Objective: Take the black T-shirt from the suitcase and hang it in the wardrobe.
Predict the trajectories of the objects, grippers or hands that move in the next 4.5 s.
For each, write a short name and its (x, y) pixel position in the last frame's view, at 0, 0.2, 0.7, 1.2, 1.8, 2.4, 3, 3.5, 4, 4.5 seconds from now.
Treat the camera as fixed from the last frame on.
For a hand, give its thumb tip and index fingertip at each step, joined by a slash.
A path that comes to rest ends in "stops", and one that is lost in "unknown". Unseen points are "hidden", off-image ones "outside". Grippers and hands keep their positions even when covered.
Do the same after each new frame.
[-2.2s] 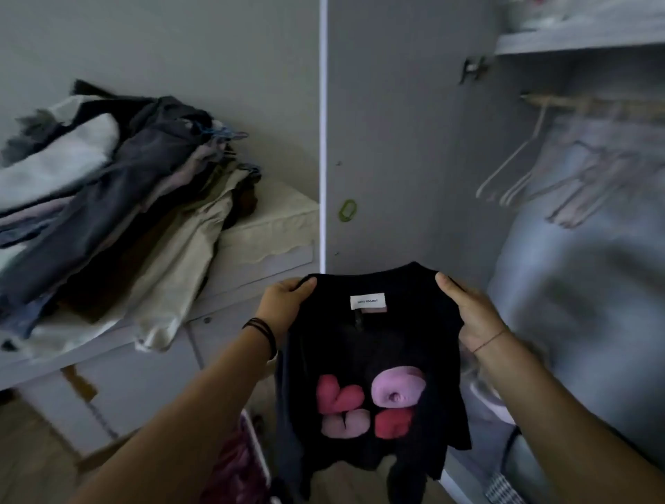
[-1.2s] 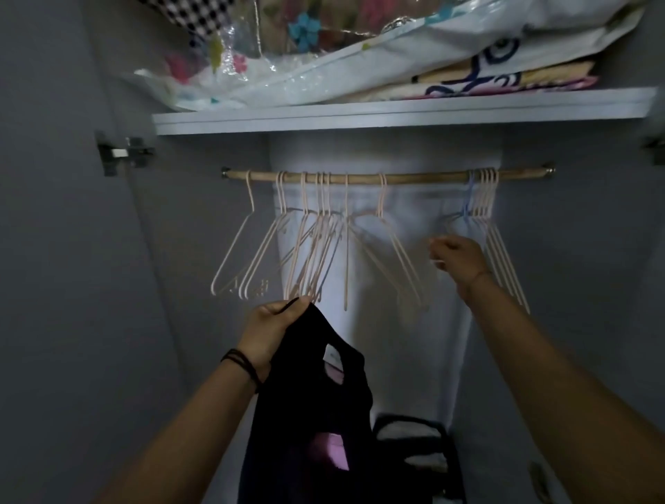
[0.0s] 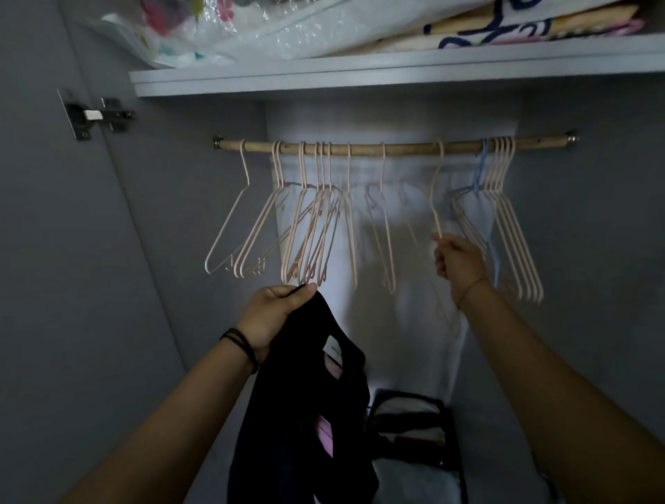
black T-shirt with pink letters: (301, 410) (292, 463) outside outside outside outside outside outside outside outside
pale pink clothes hanger: (441, 244) (451, 293) (472, 474) (407, 432) (409, 311) (464, 278) (360, 404) (366, 420) (381, 443) (379, 446)
left hand: (317, 286)/(320, 296) (310, 319)/(314, 329) (300, 395)/(304, 406) (311, 421)/(315, 435) (324, 420)/(328, 422) (317, 425)/(318, 424) (250, 354)/(274, 383) (189, 349)/(220, 374) (176, 364)/(204, 384) (192, 387)/(213, 391)
right hand: (442, 246)/(431, 236) (451, 290)/(442, 283) (453, 404)/(460, 429) (452, 368)/(434, 387) (480, 306)/(462, 313) (524, 276)/(517, 290) (405, 396)/(392, 409) (409, 413)/(396, 433) (419, 434)/(418, 472) (417, 432)/(439, 482)

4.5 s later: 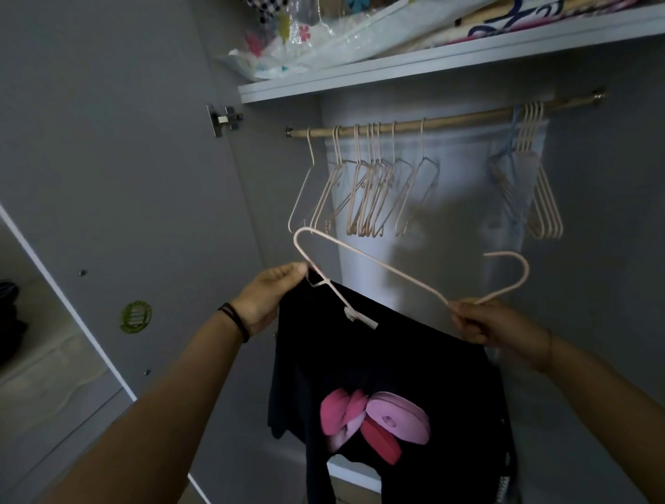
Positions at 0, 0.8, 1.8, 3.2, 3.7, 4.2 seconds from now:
black T-shirt with pink letters: (390, 400) (401, 422) (415, 405) (397, 394) (413, 383) (372, 374)
pale pink clothes hanger: (424, 312) (430, 322) (442, 317) (404, 286) (405, 266) (366, 247)
left hand: (313, 269)/(322, 276) (300, 312)/(303, 326) (292, 274)/(295, 282) (332, 278)/(333, 284) (332, 282)/(336, 287) (297, 267)/(302, 268)
right hand: (449, 304)/(462, 324) (444, 297)/(463, 330) (450, 303)/(484, 327) (398, 272)/(406, 289) (405, 259)/(410, 268) (465, 272)/(467, 283)

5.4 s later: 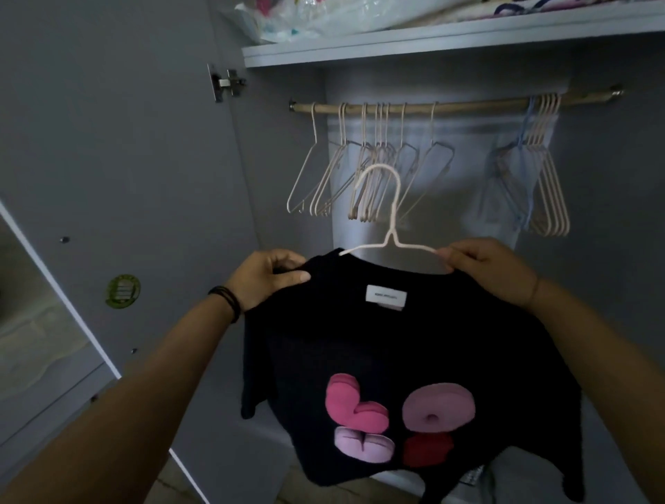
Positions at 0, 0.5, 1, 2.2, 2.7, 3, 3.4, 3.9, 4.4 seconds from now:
black T-shirt with pink letters: (400, 374) (438, 378) (467, 391) (485, 253) (487, 230) (494, 233) (490, 246) (477, 254) (477, 254)
pale pink clothes hanger: (392, 249) (451, 240) (465, 263) (497, 147) (511, 136) (508, 134) (506, 142) (500, 147) (500, 147)
left hand: (305, 276)/(308, 269) (299, 274)/(289, 283) (383, 262)/(386, 244) (501, 159)/(507, 159) (516, 149)/(520, 147) (513, 145)/(519, 144) (510, 158)/(515, 154) (459, 179)/(461, 177) (327, 310)/(329, 303)
right hand: (430, 250)/(448, 272) (505, 246)/(517, 273) (516, 280)/(527, 309) (495, 200)/(499, 209) (509, 176)/(513, 186) (507, 169)/(507, 178) (500, 184)/(502, 190) (472, 195)/(484, 188) (335, 306)/(344, 282)

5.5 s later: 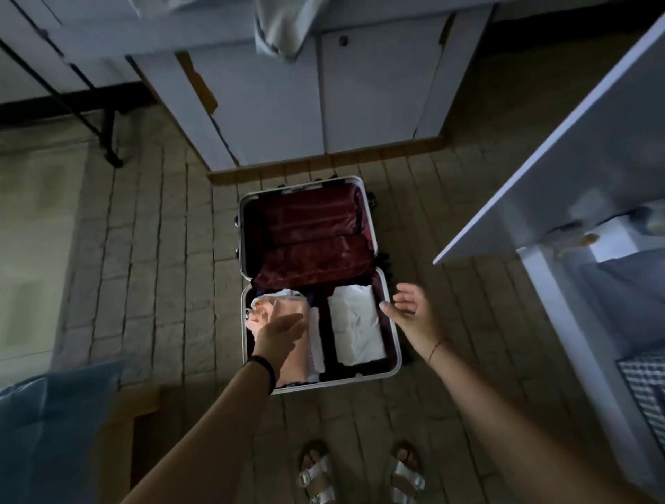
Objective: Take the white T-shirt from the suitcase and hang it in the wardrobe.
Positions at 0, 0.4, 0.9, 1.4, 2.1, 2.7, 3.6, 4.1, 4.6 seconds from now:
left hand: (305, 322)/(304, 318) (340, 321)/(338, 320) (343, 323)/(337, 321) (346, 321)/(343, 319) (339, 318)/(340, 317) (348, 296)/(348, 294) unknown
right hand: (378, 305)/(394, 289) (359, 321)/(372, 309) (351, 318)/(369, 304) (355, 312)/(366, 307) (344, 320)/(353, 314) (359, 304)/(360, 292) unknown

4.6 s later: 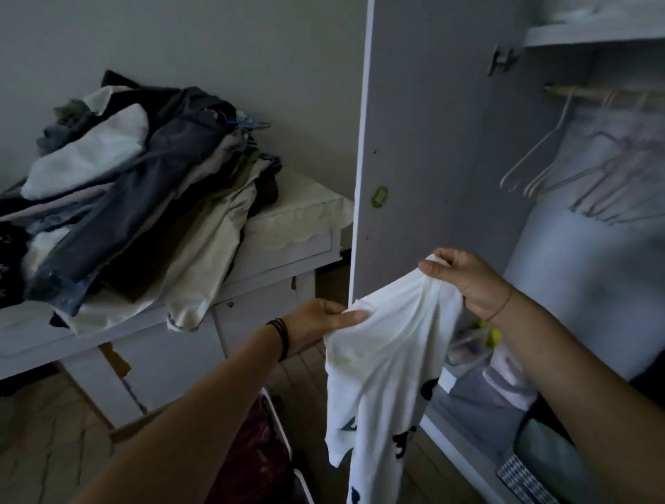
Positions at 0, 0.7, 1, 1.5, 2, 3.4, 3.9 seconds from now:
white T-shirt with black letters: (387, 374) (442, 348) (515, 317) (567, 250) (567, 237) (564, 292) (560, 297)
left hand: (365, 315)/(354, 333) (471, 224)/(462, 243) (561, 205)/(544, 219) (600, 185)/(592, 205) (614, 173)/(608, 190) (617, 219)/(605, 235) (614, 222)/(606, 237)
right hand: (421, 264)/(444, 270) (551, 294)/(557, 309) (642, 255)/(643, 270) outside outside outside outside

